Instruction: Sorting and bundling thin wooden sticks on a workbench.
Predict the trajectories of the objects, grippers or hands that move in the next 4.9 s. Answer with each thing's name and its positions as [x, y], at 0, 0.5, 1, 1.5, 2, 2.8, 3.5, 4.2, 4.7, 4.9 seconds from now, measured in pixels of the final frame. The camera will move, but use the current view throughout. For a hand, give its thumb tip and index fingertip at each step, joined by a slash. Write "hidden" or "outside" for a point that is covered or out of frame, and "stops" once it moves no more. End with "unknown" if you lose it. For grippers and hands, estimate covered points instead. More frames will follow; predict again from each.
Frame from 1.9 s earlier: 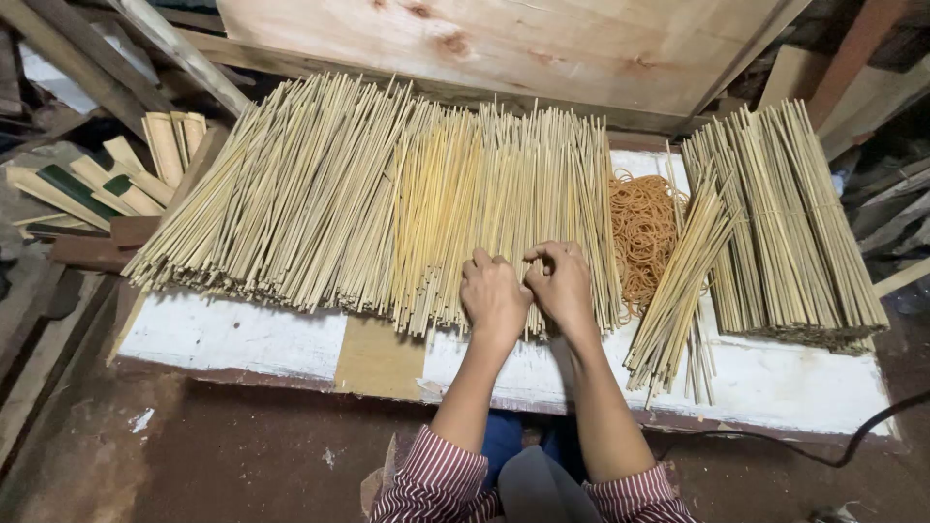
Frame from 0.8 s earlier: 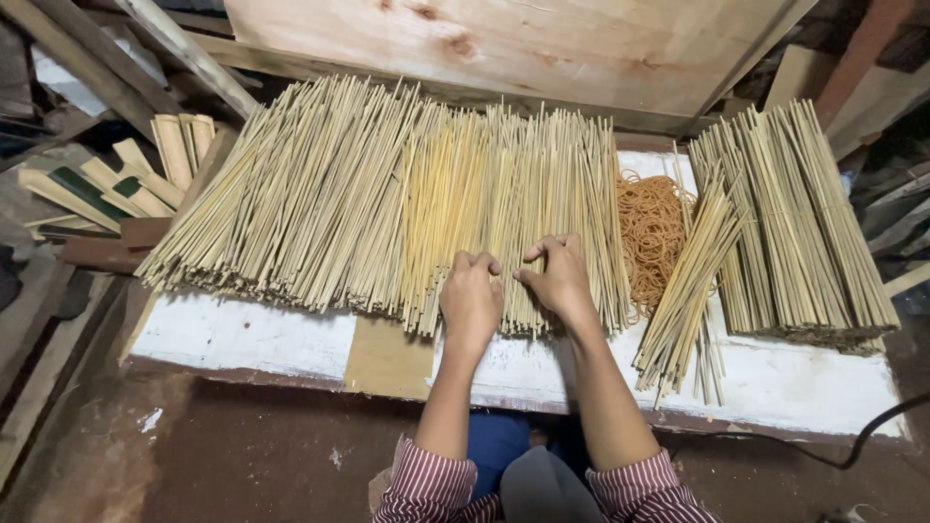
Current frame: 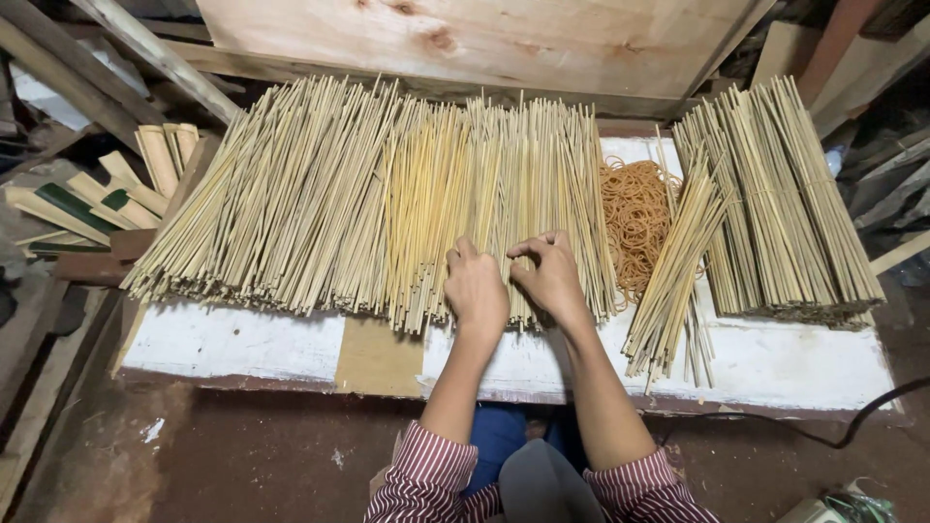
thin wooden stick: hidden [494, 210] [501, 191] [481, 171] [465, 182] [497, 192] [693, 223] hidden hidden hidden
left hand: [491, 284]/[488, 273] [474, 273]/[471, 271] [455, 270]/[456, 265] [472, 277]/[481, 261] [490, 289]/[475, 262] [466, 280]/[468, 252] [633, 344]/[634, 324] [501, 245]/[502, 238] [490, 247]/[488, 234] [496, 250]/[486, 231]
right hand: [514, 268]/[511, 254] [511, 273]/[509, 264] [494, 270]/[508, 262] [501, 279]/[502, 255] [512, 273]/[511, 266] [505, 264]/[509, 263] [636, 304]/[651, 292] [504, 206]/[502, 201] [511, 204]/[514, 201] [496, 211]/[513, 201]

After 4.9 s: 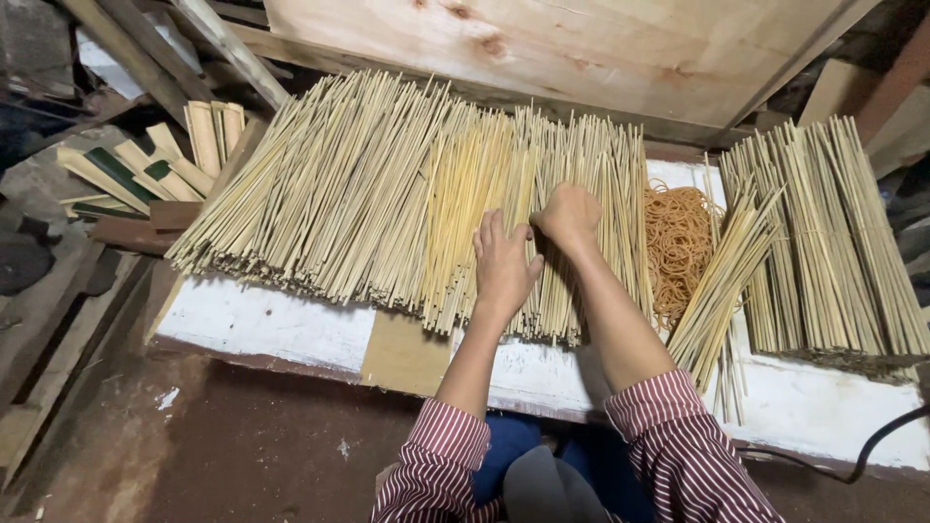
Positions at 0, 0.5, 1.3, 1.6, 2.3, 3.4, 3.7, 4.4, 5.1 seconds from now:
bundle of thin wooden sticks: [722, 292] [722, 292] [722, 292] [722, 292] [722, 292] [722, 292] [722, 292] [735, 289] [755, 310]
pair of thin wooden sticks: hidden hidden hidden hidden hidden [561, 129] [683, 204] hidden hidden
left hand: [538, 261]/[530, 241] [540, 261]/[538, 237] [542, 266]/[537, 239] [541, 264]/[536, 238] [532, 263]/[532, 237] [542, 238]/[543, 253] [639, 327]/[650, 336] [735, 373]/[678, 328] [764, 395]/[727, 348]
right hand: [539, 222]/[556, 214] [541, 218]/[558, 211] [539, 230]/[553, 220] [534, 220]/[548, 213] [533, 214]/[547, 211] [543, 195]/[537, 186] [643, 285]/[653, 277] [751, 336]/[745, 339] [739, 323]/[725, 347]

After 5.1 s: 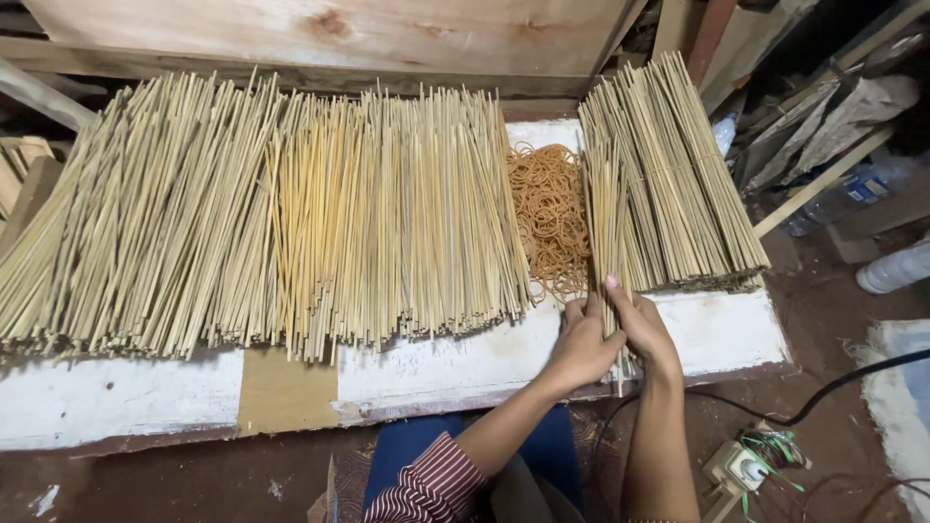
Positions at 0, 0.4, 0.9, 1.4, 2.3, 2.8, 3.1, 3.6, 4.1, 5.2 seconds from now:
bundle of thin wooden sticks: [610, 261] [611, 263] [619, 246] [610, 240] [653, 186] [618, 235] [626, 242] [509, 280] [375, 376] [361, 346]
left hand: [630, 342]/[598, 301] [605, 325]/[604, 336] [603, 242]/[584, 213] [578, 242]/[580, 219] [680, 254]/[638, 197] [648, 283]/[622, 222] [629, 308]/[624, 280] [575, 324]/[559, 287] [439, 395]/[417, 330] [398, 348]/[393, 319]
right hand: [605, 274]/[603, 296] [602, 299]/[601, 302] [599, 314]/[604, 308] [589, 314]/[599, 305] [534, 311]/[559, 280] [529, 312]/[541, 297] [528, 319]/[541, 304] [517, 342]/[516, 311] [464, 325]/[465, 333] [568, 244]/[566, 245]

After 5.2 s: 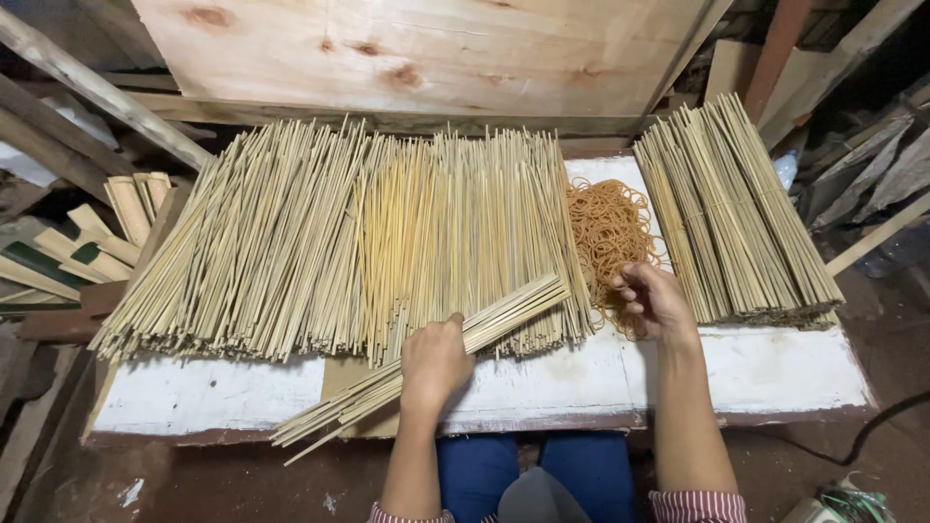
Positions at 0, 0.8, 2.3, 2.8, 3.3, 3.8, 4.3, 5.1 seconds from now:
bundle of thin wooden sticks: [429, 359] [448, 380] [436, 417] [459, 339] [434, 329] [428, 288] [434, 251] [509, 301]
orange rubber band: [620, 291] [581, 335] [531, 375] [520, 335] [507, 321] [488, 307] [484, 305] [528, 336]
left hand: [464, 362]/[459, 335] [449, 387]/[473, 348] [451, 422]/[482, 375] [435, 354]/[439, 339] [433, 338]/[438, 323] [410, 310]/[439, 247] [471, 240]/[474, 253] [526, 275]/[522, 289]
right hand: [627, 271]/[624, 272] [565, 376]/[561, 307] [564, 409]/[522, 324] [584, 339]/[585, 326] [558, 332]/[563, 308] [538, 345]/[547, 317] [492, 354]/[515, 336] [534, 424]/[530, 381]

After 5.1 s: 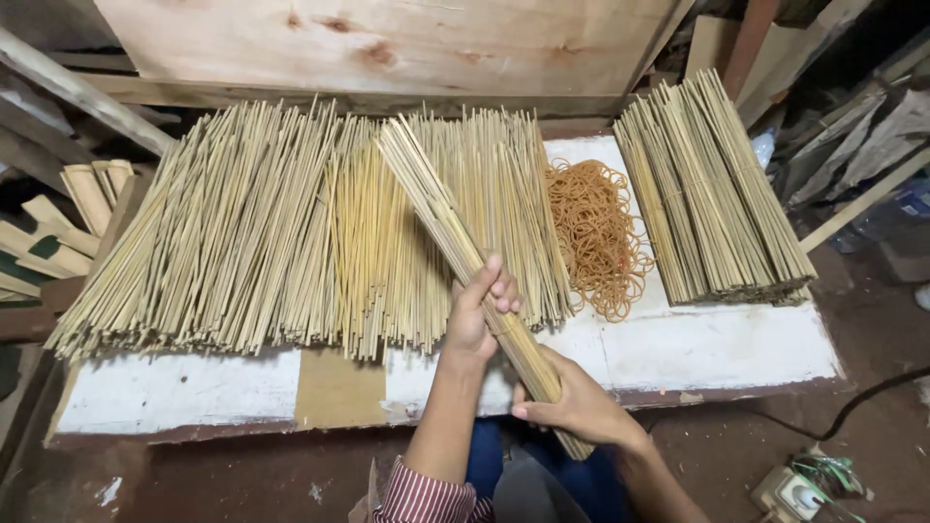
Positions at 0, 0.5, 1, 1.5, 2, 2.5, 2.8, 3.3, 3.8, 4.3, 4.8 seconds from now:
bundle of thin wooden sticks: [484, 288] [714, 169] [714, 169] [719, 180] stops
orange rubber band: [504, 323] [719, 183] [715, 174] stops
bunch of yellow wooden sticks: [372, 240] [372, 240] [372, 240] [372, 240] [372, 240] [361, 227] [356, 225] [355, 221] [355, 213] [295, 198] [302, 207]
dark thin wooden stick: hidden hidden hidden hidden hidden hidden [295, 290] [295, 290] [295, 290] [295, 290] [306, 270]
left hand: [500, 261]/[497, 274] [738, 218]/[700, 187] [734, 213]/[737, 182] [616, 289]/[626, 275] [344, 304]/[340, 291] [393, 313]/[380, 289] [372, 309]/[364, 285] [385, 287]/[387, 279] [379, 261]/[382, 237] [322, 247]/[322, 220] [365, 260]/[348, 244]
right hand: [512, 411]/[508, 367] [729, 253]/[757, 218] [739, 243]/[755, 198] [612, 290]/[619, 264] [391, 300]/[380, 291] [421, 293]/[422, 284] [439, 291]/[441, 279] [412, 294]/[419, 291] [420, 269]/[411, 243] [431, 256]/[432, 228] [390, 284]/[390, 275]

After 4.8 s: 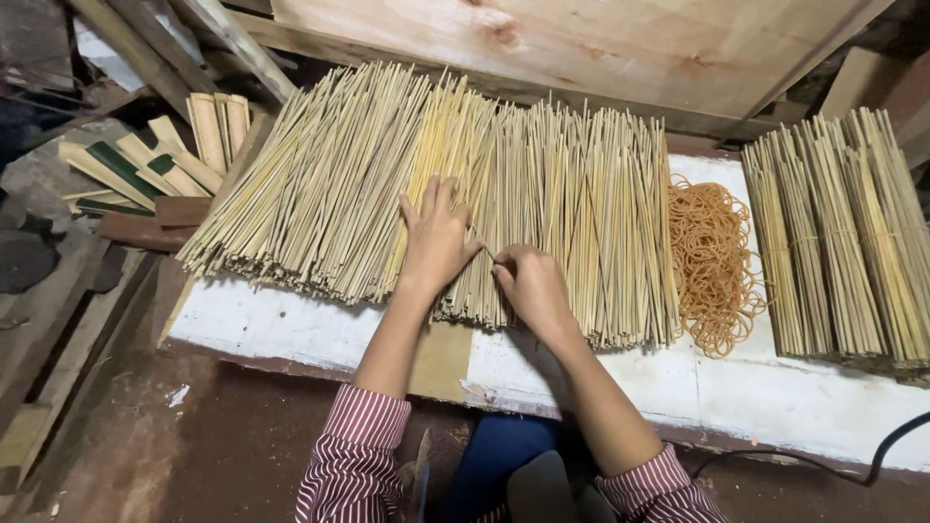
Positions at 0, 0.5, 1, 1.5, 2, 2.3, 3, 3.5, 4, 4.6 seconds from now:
bunch of yellow wooden sticks: [432, 182] [434, 179] [430, 183] [429, 185] [431, 187] [440, 185] [436, 201] stops
dark thin wooden stick: [488, 254] [490, 253] [492, 247] [596, 279] [557, 289] hidden hidden hidden hidden hidden
few thin wooden sticks: hidden hidden hidden hidden hidden hidden [651, 278] [744, 317] [744, 337] [744, 337]
left hand: [480, 247]/[468, 228] [458, 242]/[467, 226] [464, 241]/[451, 217] [463, 245]/[460, 231] [477, 237]/[466, 242] [487, 239]/[489, 241] [652, 332]/[644, 313] [748, 395]/[744, 355] [434, 326]/[429, 314] [453, 343]/[448, 333]
right hand: [495, 275]/[496, 266] [501, 280]/[500, 273] [540, 288]/[536, 287] [585, 307]/[589, 289] [549, 326]/[546, 310] [514, 268]/[520, 259] [646, 361]/[641, 334] [732, 378]/[735, 359] [470, 368]/[456, 344] [456, 330]/[450, 315]

